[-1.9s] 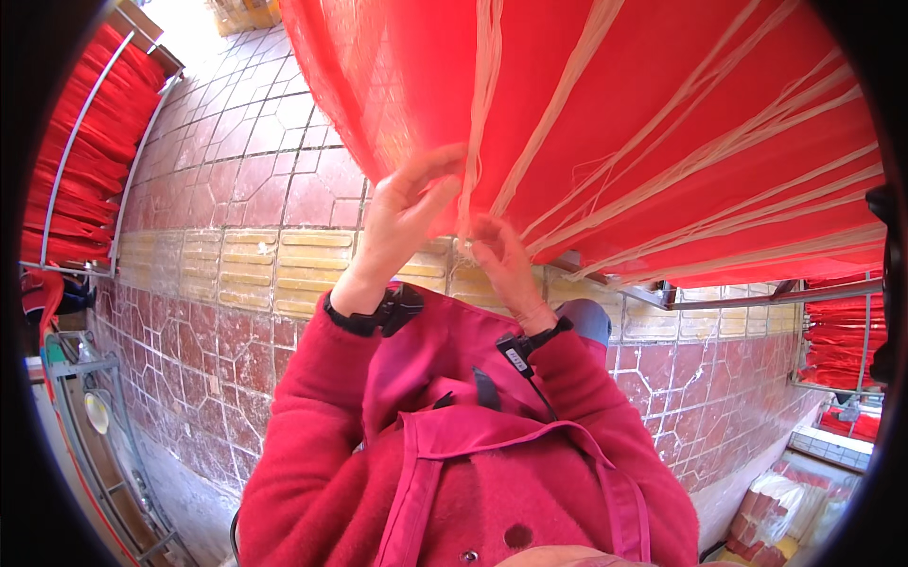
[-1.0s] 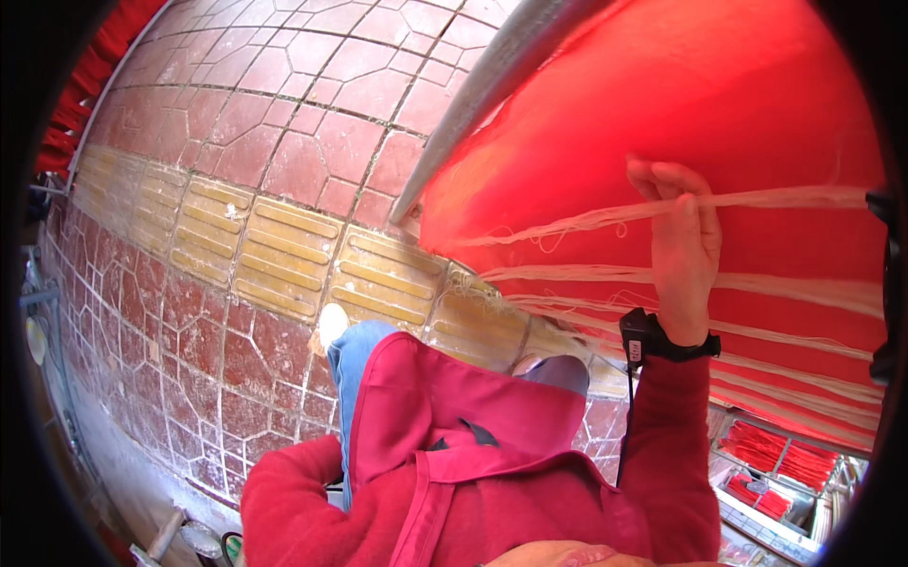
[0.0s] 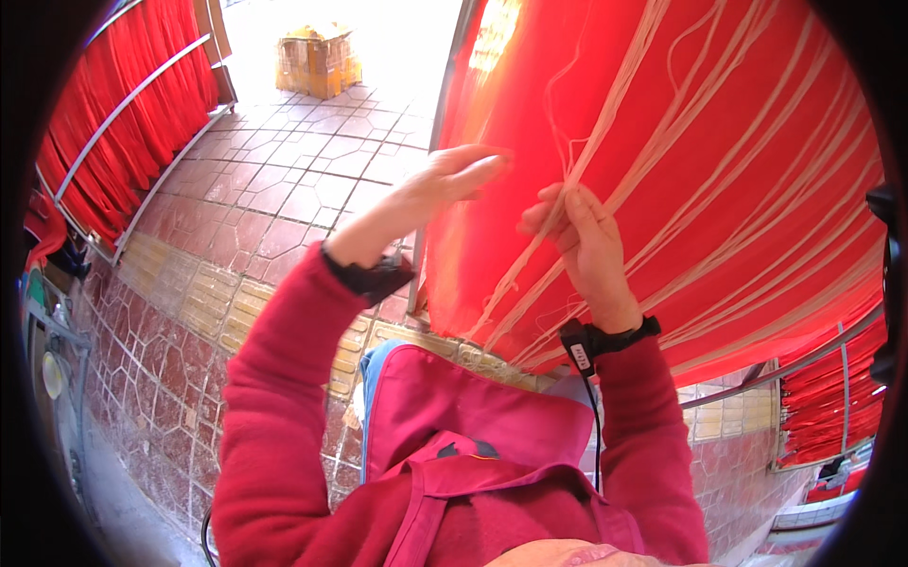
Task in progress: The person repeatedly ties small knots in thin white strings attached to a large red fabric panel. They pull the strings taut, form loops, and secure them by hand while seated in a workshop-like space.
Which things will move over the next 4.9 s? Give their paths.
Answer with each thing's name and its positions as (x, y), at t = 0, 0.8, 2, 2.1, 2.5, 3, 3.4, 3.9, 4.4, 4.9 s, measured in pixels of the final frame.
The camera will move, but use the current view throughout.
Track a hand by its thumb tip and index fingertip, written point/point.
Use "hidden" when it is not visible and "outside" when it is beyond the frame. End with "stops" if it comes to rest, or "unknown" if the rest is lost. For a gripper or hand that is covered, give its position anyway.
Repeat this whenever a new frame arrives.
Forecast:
bundle of thin white strings: (575, 177) (625, 216) (566, 289) (565, 292) (566, 289) (580, 275) (599, 275) (568, 248) (607, 203) (652, 194)
left hand: (492, 165)/(505, 156) (487, 137)/(510, 129) (528, 304)/(532, 302) (533, 308)/(536, 306) (545, 309)/(543, 307) (509, 293)/(514, 296) (458, 267)/(464, 268) (539, 257)/(547, 233) (581, 252)/(587, 237) (560, 196)/(557, 186)
right hand: (578, 186)/(544, 190) (627, 212)/(597, 210) (570, 294)/(568, 281) (569, 294)/(569, 282) (586, 298)/(589, 280) (578, 302)/(569, 296) (604, 297)/(593, 291) (550, 310)/(546, 305) (606, 259)/(598, 243) (639, 220)/(625, 217)

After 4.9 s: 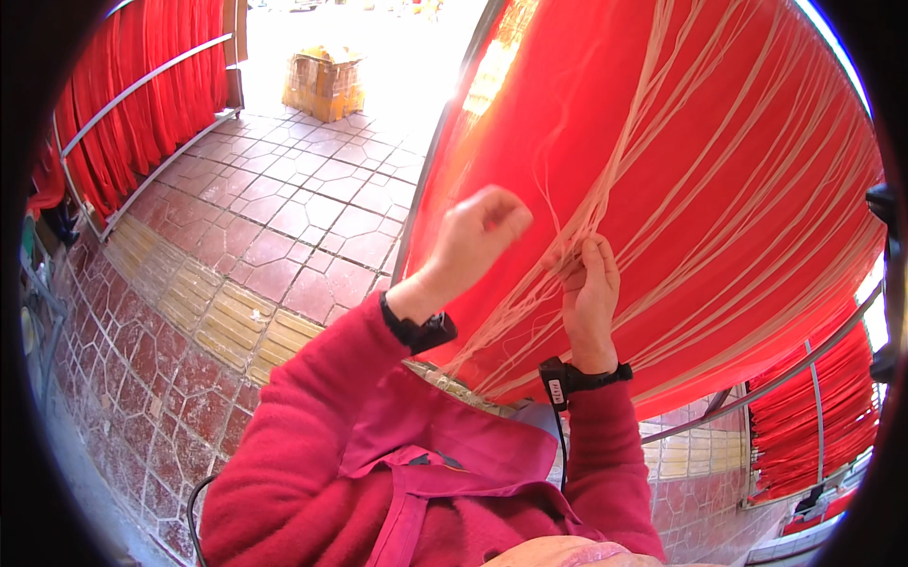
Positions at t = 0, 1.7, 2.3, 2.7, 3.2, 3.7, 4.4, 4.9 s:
bundle of thin white strings: (593, 215) (529, 287) (536, 289) (529, 287) (524, 294) (527, 291) (586, 299) (512, 304)
left hand: (525, 219)/(524, 212) (513, 311)/(515, 306) (500, 300)/(505, 300) (504, 299)/(505, 299) (510, 315)/(514, 308) (513, 314)/(517, 313) (434, 264)/(440, 264) (481, 327)/(480, 317)
right hand: (588, 241)/(577, 239) (534, 293)/(528, 283) (550, 300)/(539, 299) (535, 306)/(523, 306) (534, 310)/(524, 308) (533, 312)/(522, 308) (574, 311)/(566, 307) (497, 335)/(494, 333)

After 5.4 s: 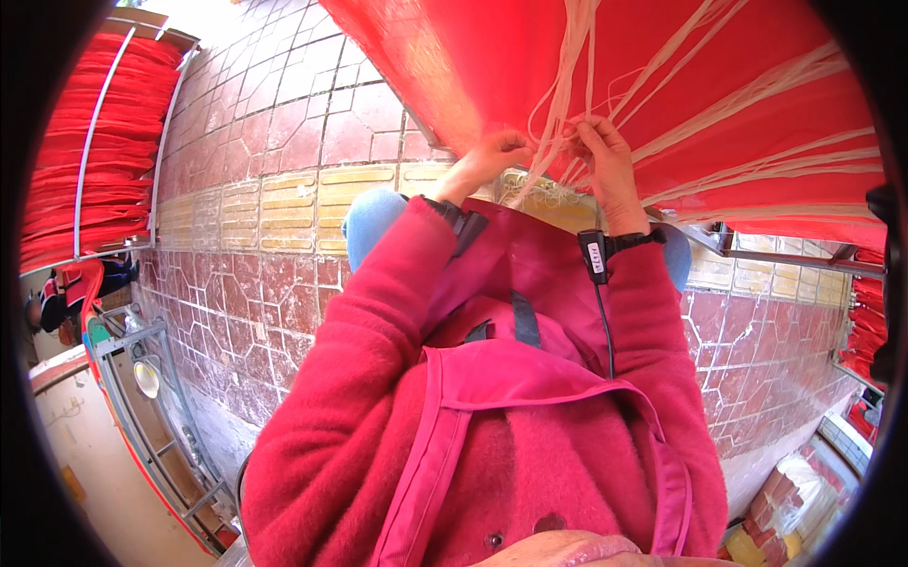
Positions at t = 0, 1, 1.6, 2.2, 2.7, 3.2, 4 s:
bundle of thin white strings: (579, 92) (544, 87) (491, 82) (541, 88) (494, 79) (548, 76) (521, 73)
left hand: (531, 151)/(533, 146) (536, 151)/(541, 142) (488, 113)/(496, 117) (522, 144)/(526, 140) (497, 131)/(494, 129) (458, 119)/(453, 118) (503, 85)/(483, 58)
right hand: (582, 125)/(572, 122) (568, 118)/(559, 117) (560, 120)/(554, 109) (532, 151)/(531, 152) (546, 141)/(541, 143) (551, 185)/(555, 185) (533, 189)/(537, 168)

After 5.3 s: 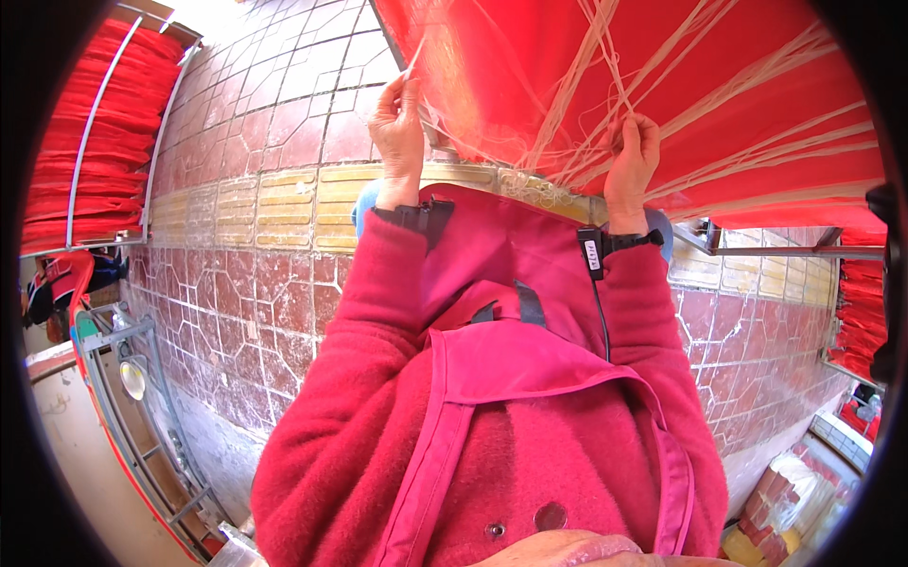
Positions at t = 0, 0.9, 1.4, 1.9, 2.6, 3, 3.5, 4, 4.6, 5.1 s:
bundle of thin white strings: (619, 85) (560, 95) (601, 104) (583, 103) (563, 77) (540, 86) (586, 92) (607, 86) (669, 80) (609, 85)
left hand: (411, 81)/(409, 74) (433, 87)/(433, 87) (406, 85)/(406, 85) (427, 87)/(424, 85) (528, 99)/(520, 90) (524, 125)/(517, 122) (405, 70)/(415, 66) (422, 72)/(441, 75) (357, 67)/(378, 68) (459, 96)/(449, 84)
right hand: (631, 121)/(627, 117) (566, 151)/(558, 156) (600, 137)/(589, 136) (588, 147)/(582, 144) (552, 127)/(555, 112) (540, 134)/(540, 131) (581, 139)/(581, 141) (624, 113)/(617, 116) (679, 116)/(675, 120) (638, 102)/(631, 104)

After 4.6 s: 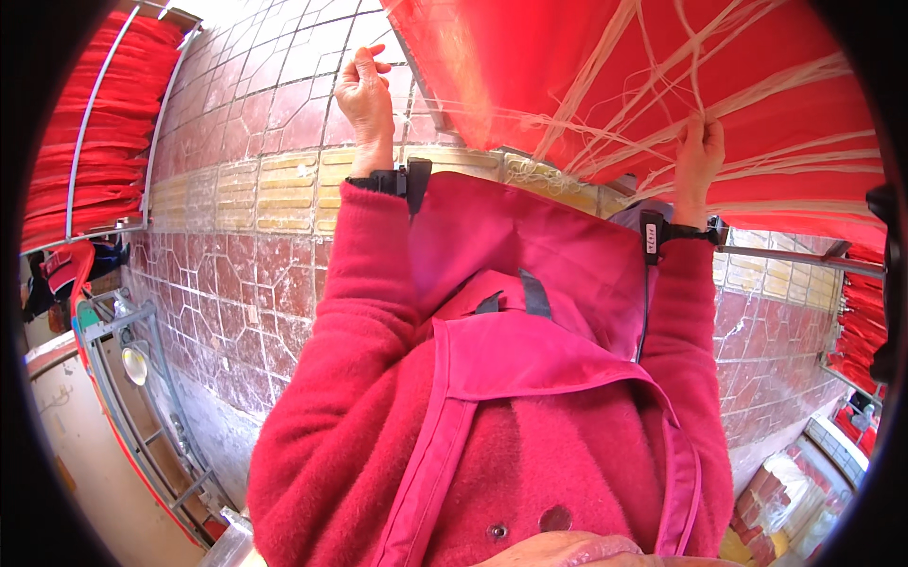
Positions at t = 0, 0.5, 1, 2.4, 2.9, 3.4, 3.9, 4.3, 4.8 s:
bundle of thin white strings: (694, 78) (629, 78) (604, 68) (655, 69) (597, 69) outside hidden hidden hidden
left hand: (359, 51)/(381, 51) (468, 81)/(458, 68) (542, 174)/(548, 152) (480, 151)/(476, 146) (490, 151)/(480, 143) outside unknown
right hand: (699, 114)/(695, 118) (660, 98)/(652, 100) (619, 83)/(604, 80) (702, 102)/(696, 97) (654, 103)/(634, 98) (564, 154)/(555, 149) (574, 145)/(574, 120) outside unknown

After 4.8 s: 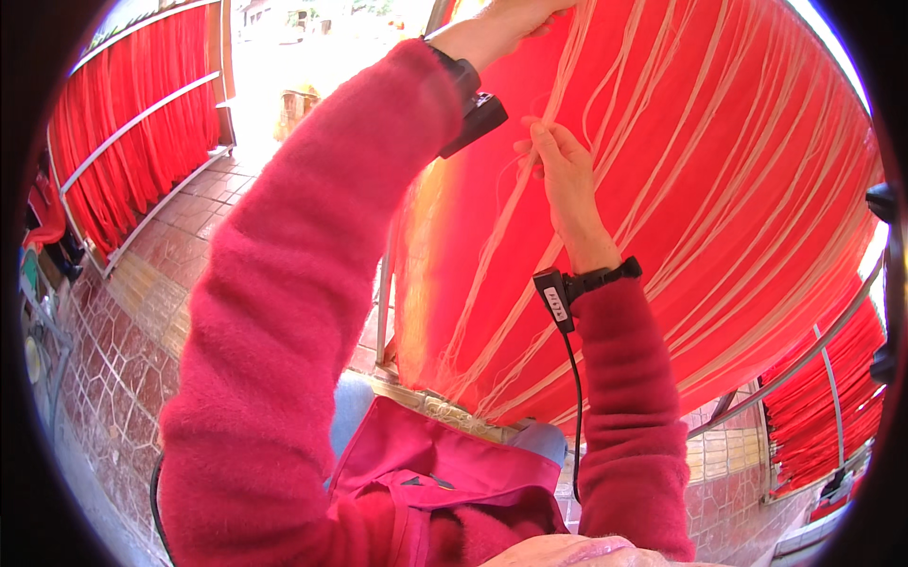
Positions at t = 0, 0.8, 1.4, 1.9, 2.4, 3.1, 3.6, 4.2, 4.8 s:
bundle of thin white strings: (542, 130) (571, 125) (538, 192) (497, 279) (534, 295) (510, 327) (511, 342) (524, 342) (525, 340)
left hand: outside/(567, 8) outside/(562, 3) (493, 116)/(500, 118) (465, 266)/(472, 265) (387, 242)/(399, 239) (369, 253)/(369, 247) (359, 252)/(362, 249) (333, 245)/(332, 243) (356, 262)/(360, 260)
right hand: (539, 128)/(527, 125) (567, 128)/(549, 123) (527, 199)/(519, 196) (487, 286)/(484, 286) (523, 305)/(518, 305) (493, 351)/(490, 353) (501, 365)/(495, 370) (512, 364)/(504, 372) (515, 362)/(508, 367)

